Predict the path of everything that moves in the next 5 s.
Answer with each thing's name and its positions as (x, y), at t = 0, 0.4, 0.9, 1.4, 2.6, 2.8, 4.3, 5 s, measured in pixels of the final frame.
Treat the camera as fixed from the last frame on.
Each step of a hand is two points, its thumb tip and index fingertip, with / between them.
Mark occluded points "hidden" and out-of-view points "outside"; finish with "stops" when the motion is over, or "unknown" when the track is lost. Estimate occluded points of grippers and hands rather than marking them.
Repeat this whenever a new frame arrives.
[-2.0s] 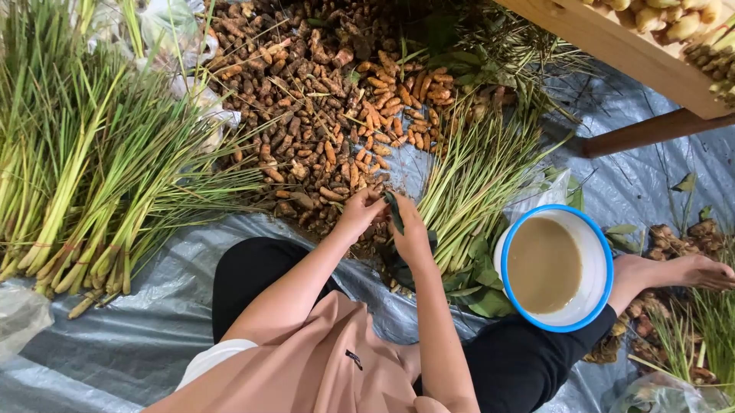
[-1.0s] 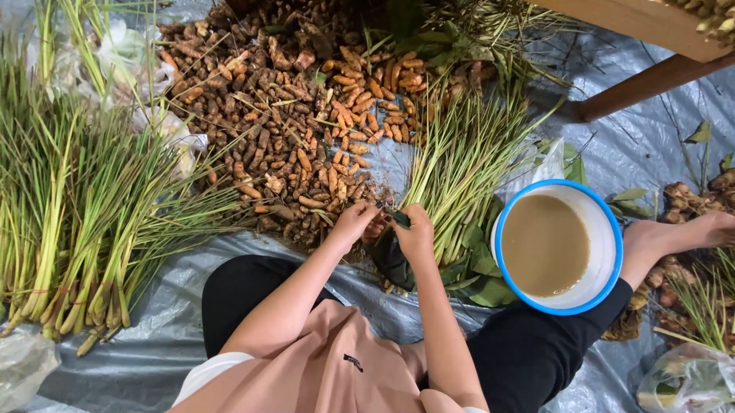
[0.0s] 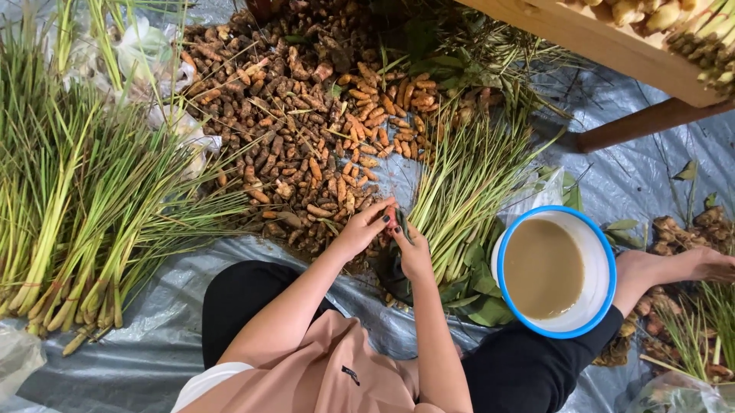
small dark green scrubbing pad: (401, 223) (397, 223) (415, 214) (420, 216) (381, 210) (385, 203) (400, 210) (392, 207)
reddish ginger root piece: (389, 216) (381, 215) (397, 212) (403, 212) hidden hidden (387, 211) (375, 197)
left hand: (391, 218)/(395, 201) (386, 215)/(382, 208) (392, 221)/(397, 197) (399, 212)/(399, 207) (383, 204)/(380, 203) (380, 201)/(383, 192) (379, 206)/(381, 210) (377, 197)/(378, 182)
right hand: (395, 226)/(393, 218) (386, 228)/(392, 218) (412, 214)/(409, 214) (411, 214)/(413, 219) (387, 222)/(384, 186) (390, 216)/(390, 181) (405, 199)/(400, 199) (391, 203)/(391, 200)

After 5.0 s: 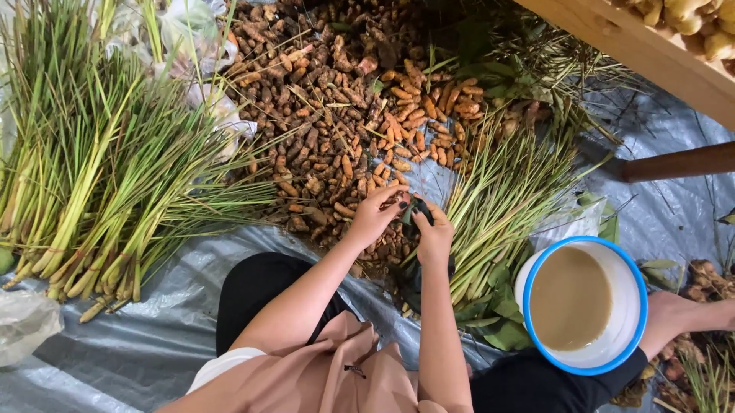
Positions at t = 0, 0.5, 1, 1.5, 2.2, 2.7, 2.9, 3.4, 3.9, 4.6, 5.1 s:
small dark green scrubbing pad: (417, 211) (413, 204) (420, 203) (423, 208) (435, 207) (420, 213) (443, 212) (477, 171) (531, 106) outside (538, 71)
reddish ginger root piece: (402, 201) (395, 195) (402, 204) (395, 206) (401, 201) (402, 201) (413, 208) (410, 204) (551, 38) hidden hidden
left hand: (404, 201)/(408, 185) (398, 198)/(401, 179) (403, 202)/(406, 186) (390, 188)/(399, 186) (397, 197)/(401, 182) (405, 197)/(407, 189) (405, 202)/(404, 196) (402, 196)/(404, 194) (400, 188)/(407, 185) (406, 197)/(414, 191) (406, 189)/(411, 185)
right hand: (416, 207)/(417, 204) (411, 206)/(412, 190) (426, 193)/(419, 199) (450, 195)/(433, 183) (433, 197)/(430, 192) (410, 214)/(414, 199) (423, 205)/(428, 203) (415, 212)/(420, 197) (562, 57)/(573, 48) outside unknown

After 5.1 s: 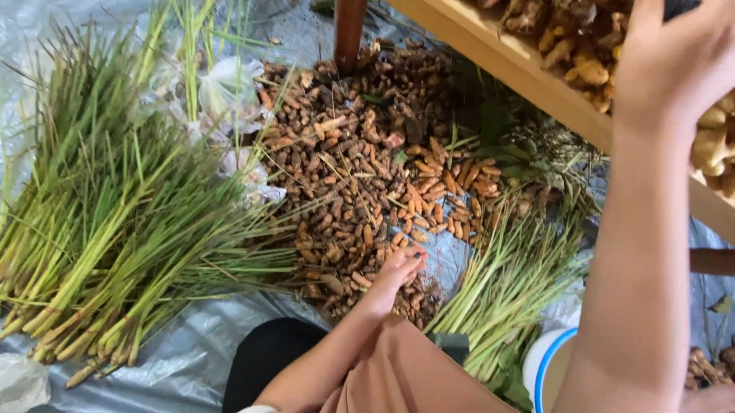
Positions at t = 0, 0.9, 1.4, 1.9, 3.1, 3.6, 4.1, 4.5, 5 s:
small dark green scrubbing pad: (562, 168) (421, 302) (424, 330) hidden (440, 288) (425, 297) (432, 297) (428, 289) (432, 295)
large dark cloth: (450, 348) (423, 343) (426, 354) (452, 361) (425, 378) stops
pale brown ginger root piece: hidden hidden hidden hidden (418, 293) (403, 290) (413, 293) (417, 297) (425, 298)
left hand: (420, 256)/(424, 251) (418, 303)/(403, 306) (401, 308)/(408, 300) (403, 255)/(410, 242) (415, 288)/(417, 273) (411, 287)/(411, 284) (424, 308)/(417, 285) (418, 304)/(419, 282) (417, 306)/(433, 284)

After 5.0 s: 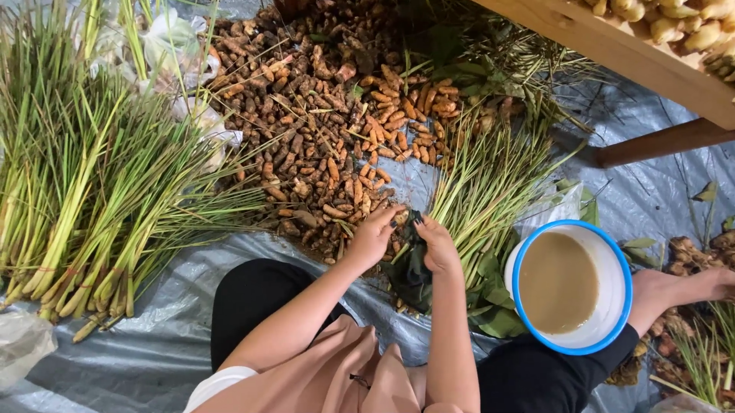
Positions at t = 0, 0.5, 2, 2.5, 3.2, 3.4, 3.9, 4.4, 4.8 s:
small dark green scrubbing pad: (413, 223) (432, 251) (425, 199) (400, 211) (418, 202) (417, 200) (392, 206) (408, 202) (395, 210)
large dark cloth: (411, 279) (416, 273) (396, 271) stops
pale brown ginger root piece: (400, 216) (401, 216) (396, 204) (387, 207) (395, 210) (392, 205) (378, 205) (389, 202) (382, 204)
left hand: (393, 223)/(406, 203) (392, 225)/(409, 209) (394, 207)/(400, 193) (392, 208)/(394, 194) (390, 209)/(397, 198) (389, 202)/(394, 187) (386, 206)/(388, 195) stops
right hand: (417, 220)/(411, 218) (441, 246)/(434, 244) (431, 198)/(435, 188) (400, 214)/(404, 201) (414, 201)/(417, 195) (422, 202)/(423, 199) (389, 207)/(395, 191) (413, 198)/(413, 191) (399, 210)/(398, 199)

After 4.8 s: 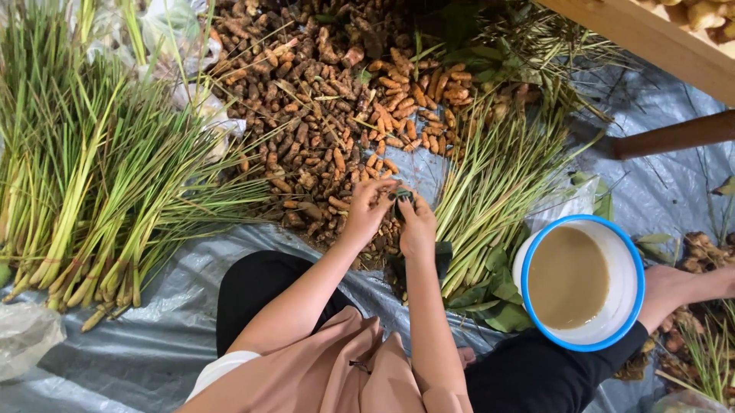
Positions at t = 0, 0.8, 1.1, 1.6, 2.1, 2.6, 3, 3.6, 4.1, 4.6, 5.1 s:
small dark green scrubbing pad: (401, 198) (405, 201) (431, 199) (400, 194) (429, 194) (420, 199) (423, 206) (412, 204) (413, 201) (427, 216) (424, 211)
pale brown ginger root piece: (387, 193) (397, 198) (401, 200) (404, 201) (407, 201) (405, 202) (404, 206) (395, 198) (397, 201) (402, 204) (404, 203)
left hand: (391, 191)/(396, 185) (395, 195)/(392, 197) (393, 197)/(400, 205) (389, 196)/(389, 194) (397, 198)/(405, 195) (398, 206)/(406, 199) (397, 205)/(405, 188) (395, 202)/(401, 187) (393, 202)/(402, 203) (397, 201)/(402, 196) (402, 204)/(409, 191)
right hand: (404, 199)/(404, 188) (410, 199)/(405, 196) (443, 192)/(437, 181) (406, 194)/(400, 194) (440, 185)/(435, 178) (418, 201)/(420, 196) (421, 204)/(420, 196) (416, 208)/(416, 186) (420, 203)/(413, 193) (433, 205)/(428, 196) (413, 203)/(412, 203)

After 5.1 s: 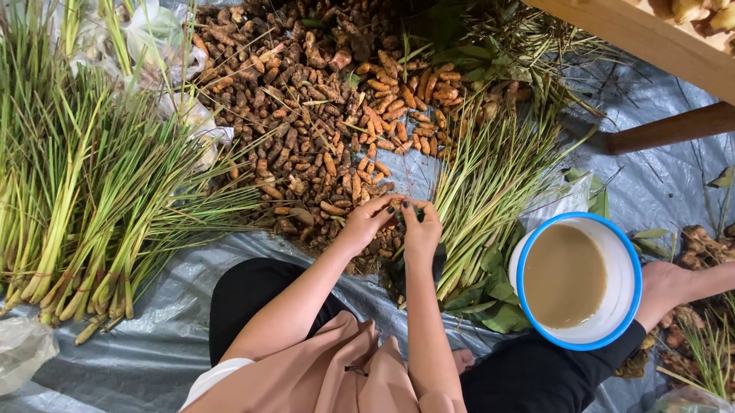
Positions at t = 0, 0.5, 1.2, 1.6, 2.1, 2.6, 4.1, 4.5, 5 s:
small dark green scrubbing pad: (418, 213) (413, 194) (400, 206) (415, 205) (410, 208) (424, 192) (405, 201) (423, 207) (413, 200)
left hand: (395, 207)/(402, 194) (393, 202)/(396, 195) (390, 202)/(394, 202) (401, 220)/(399, 203) (398, 212)/(401, 201) stops
right hand: (406, 205)/(405, 205) (411, 206)/(422, 186) (398, 210)/(407, 187) (419, 202)/(415, 195) (408, 214)/(410, 192) (424, 197)/(424, 194) (404, 206)/(410, 189) (429, 197)/(425, 188) (409, 206)/(413, 196)

